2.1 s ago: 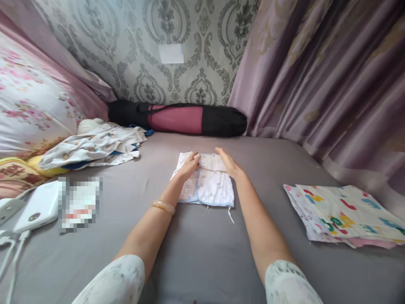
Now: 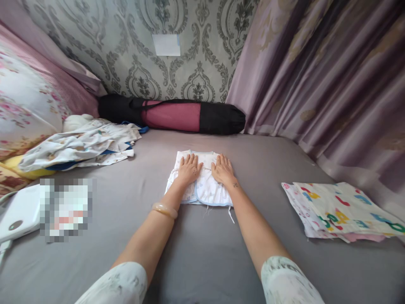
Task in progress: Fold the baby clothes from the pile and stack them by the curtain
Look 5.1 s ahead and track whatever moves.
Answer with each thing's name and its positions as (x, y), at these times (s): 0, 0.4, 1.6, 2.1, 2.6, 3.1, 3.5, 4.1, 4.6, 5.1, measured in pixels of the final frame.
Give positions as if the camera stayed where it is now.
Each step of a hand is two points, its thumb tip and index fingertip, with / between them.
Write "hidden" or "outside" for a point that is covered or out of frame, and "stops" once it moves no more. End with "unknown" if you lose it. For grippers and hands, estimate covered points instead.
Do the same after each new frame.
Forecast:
white baby shirt with blue trim: (201, 179) (201, 179) (201, 179) (199, 180) (199, 181) (198, 181) (199, 169) (201, 164) stops
left hand: (201, 164)/(196, 156) (201, 162)/(196, 155) (184, 162)/(181, 154) (171, 190)/(166, 181) (164, 204)/(176, 193) (171, 197)/(183, 193) (176, 173)/(182, 169) (181, 156)/(187, 152) (182, 154)/(185, 152) (180, 151)/(179, 155)
right hand: (213, 164)/(219, 156) (209, 161)/(213, 154) (207, 158)/(207, 151) (231, 187)/(231, 184) (237, 206)/(222, 195) (230, 201)/(212, 196) (230, 178)/(213, 170) (224, 162)/(213, 152) (222, 158)/(215, 151) (224, 156)/(223, 151)

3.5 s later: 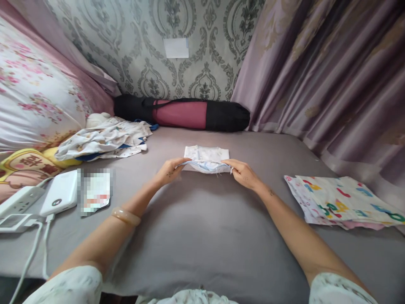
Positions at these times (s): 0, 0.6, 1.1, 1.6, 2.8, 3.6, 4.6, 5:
left hand: (186, 164)/(191, 161) (189, 150)/(195, 146) (190, 149)/(193, 148) (188, 146)/(187, 150) (205, 158)/(205, 151) (195, 154)/(193, 148) (203, 154)/(202, 149) (207, 157)/(207, 152)
right hand: (235, 169)/(220, 162) (229, 155)/(219, 147) (227, 153)/(221, 147) (229, 151)/(229, 147) (207, 158)/(205, 151) (220, 155)/(221, 149) (212, 155)/(212, 148) (209, 157)/(209, 150)

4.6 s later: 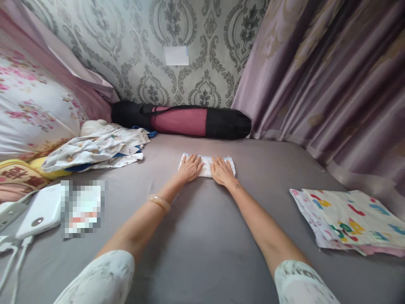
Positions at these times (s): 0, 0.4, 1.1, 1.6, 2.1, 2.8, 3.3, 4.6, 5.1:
left hand: (203, 164)/(201, 158) (207, 167)/(207, 161) (188, 164)/(189, 159) (184, 163)/(186, 156) (179, 160)/(181, 155) (186, 165)/(189, 157) (190, 168)/(191, 161) (192, 159)/(192, 159) (190, 157)/(190, 157)
right hand: (212, 165)/(212, 157) (209, 167)/(209, 160) (199, 166)/(201, 158) (194, 165)/(195, 158) (186, 163)/(189, 156) (190, 165)/(190, 158) (202, 167)/(203, 159) (222, 163)/(222, 159) (226, 160)/(223, 160)

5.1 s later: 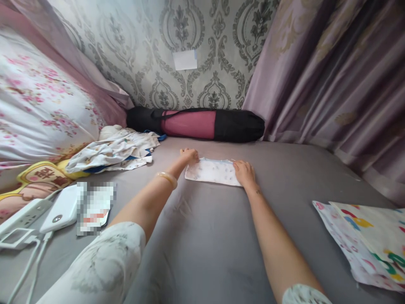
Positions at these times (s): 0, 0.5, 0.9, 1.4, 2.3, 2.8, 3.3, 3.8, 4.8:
white baby shirt with blue trim: (213, 171) (214, 172) (215, 171) (218, 168) (210, 196) stops
left hand: (198, 161)/(197, 161) (197, 162)/(198, 161) (195, 157)/(198, 155) (191, 155)/(195, 152) (184, 193)/(197, 187) (206, 188)/(206, 178) (206, 189)/(201, 177) (198, 189)/(194, 175) (203, 187)/(201, 176)
right hand: (235, 165)/(232, 164) (235, 165)/(232, 161) (238, 166)/(234, 161) (249, 165)/(241, 162) (238, 201)/(226, 192) (208, 191)/(208, 179) (219, 191)/(224, 180) (232, 194)/(237, 182) (228, 189)/(231, 180)

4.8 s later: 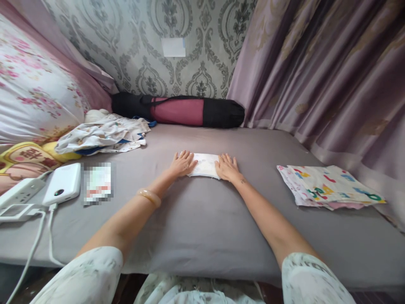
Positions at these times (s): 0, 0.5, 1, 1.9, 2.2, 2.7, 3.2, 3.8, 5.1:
left hand: (197, 161)/(194, 155) (200, 162)/(200, 156) (204, 165)/(205, 158) (183, 162)/(185, 157) (181, 161)/(182, 155) (176, 160)/(178, 154) (174, 158)/(177, 153) (181, 161)/(184, 155) (185, 166)/(189, 160)
right hand: (217, 162)/(219, 156) (210, 163)/(212, 156) (207, 163)/(208, 156) (200, 161)/(202, 154) (191, 162)/(195, 154) (185, 161)/(189, 154) (180, 160)/(183, 152) (185, 160)/(187, 153) (211, 160)/(215, 155)

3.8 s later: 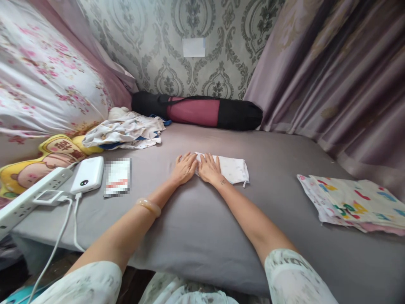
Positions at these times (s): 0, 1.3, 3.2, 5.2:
white baby shirt with blue trim: (219, 168) (219, 168) (230, 163) (364, 198)
right hand: (199, 162)/(201, 155) (225, 163)/(229, 158) (258, 171)/(257, 170) unknown

